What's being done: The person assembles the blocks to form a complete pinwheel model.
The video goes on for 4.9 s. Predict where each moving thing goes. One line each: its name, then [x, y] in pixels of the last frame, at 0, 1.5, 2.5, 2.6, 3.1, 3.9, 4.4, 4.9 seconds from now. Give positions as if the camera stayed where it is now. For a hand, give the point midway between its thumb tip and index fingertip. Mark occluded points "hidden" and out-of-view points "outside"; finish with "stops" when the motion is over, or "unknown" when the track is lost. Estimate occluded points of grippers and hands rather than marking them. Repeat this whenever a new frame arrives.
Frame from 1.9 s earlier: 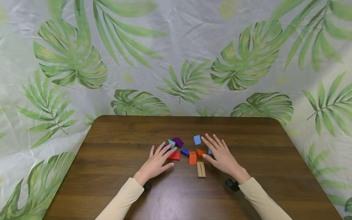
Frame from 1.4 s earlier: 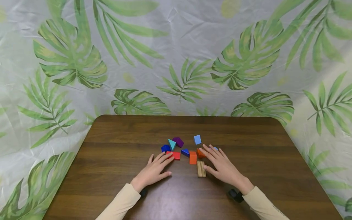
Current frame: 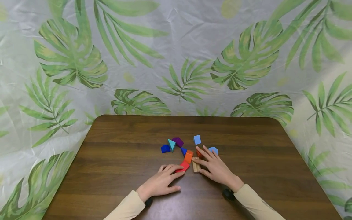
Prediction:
red rectangular block: [183, 167] [190, 175] hidden hidden [194, 174] stops
natural wood rectangular block: [196, 165] hidden [192, 159] stops
left hand: [186, 178] [192, 184] unknown

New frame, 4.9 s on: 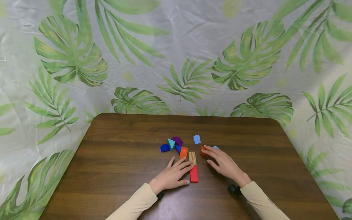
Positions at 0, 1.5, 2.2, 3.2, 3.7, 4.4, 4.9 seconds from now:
orange house-shaped block: [184, 153] [185, 150] [191, 139] [193, 136] stops
dark blue triangular block: [179, 149] [179, 149] [179, 149] [179, 149] [179, 149] [188, 146] [189, 147]
right hand: [206, 156] [191, 152] [197, 142] [186, 147] [184, 148] [193, 146] [193, 145]

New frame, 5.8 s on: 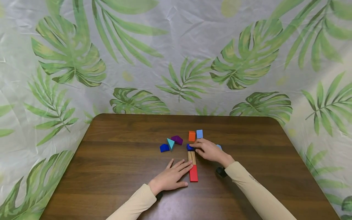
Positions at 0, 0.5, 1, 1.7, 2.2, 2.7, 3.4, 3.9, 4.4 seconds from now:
right hand: [195, 147] [194, 148] [194, 148] [194, 148] [199, 147] [205, 146] [209, 147] [207, 146] [205, 145]

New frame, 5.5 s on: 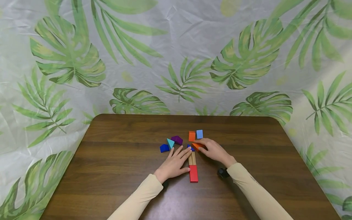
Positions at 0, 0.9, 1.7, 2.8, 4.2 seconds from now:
right hand: [198, 144] [196, 145] [196, 145] [197, 144] [219, 146]

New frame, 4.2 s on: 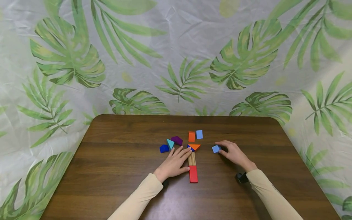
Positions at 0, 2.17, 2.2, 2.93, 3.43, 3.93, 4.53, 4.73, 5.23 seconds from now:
light blue triangular block: [216, 149] [210, 147] [210, 147] [207, 145] [203, 143] [198, 142] [194, 142] [193, 142] [190, 142]
right hand: [219, 146] [211, 146] [211, 145] [208, 143] [203, 141] [200, 140] [197, 141] stops

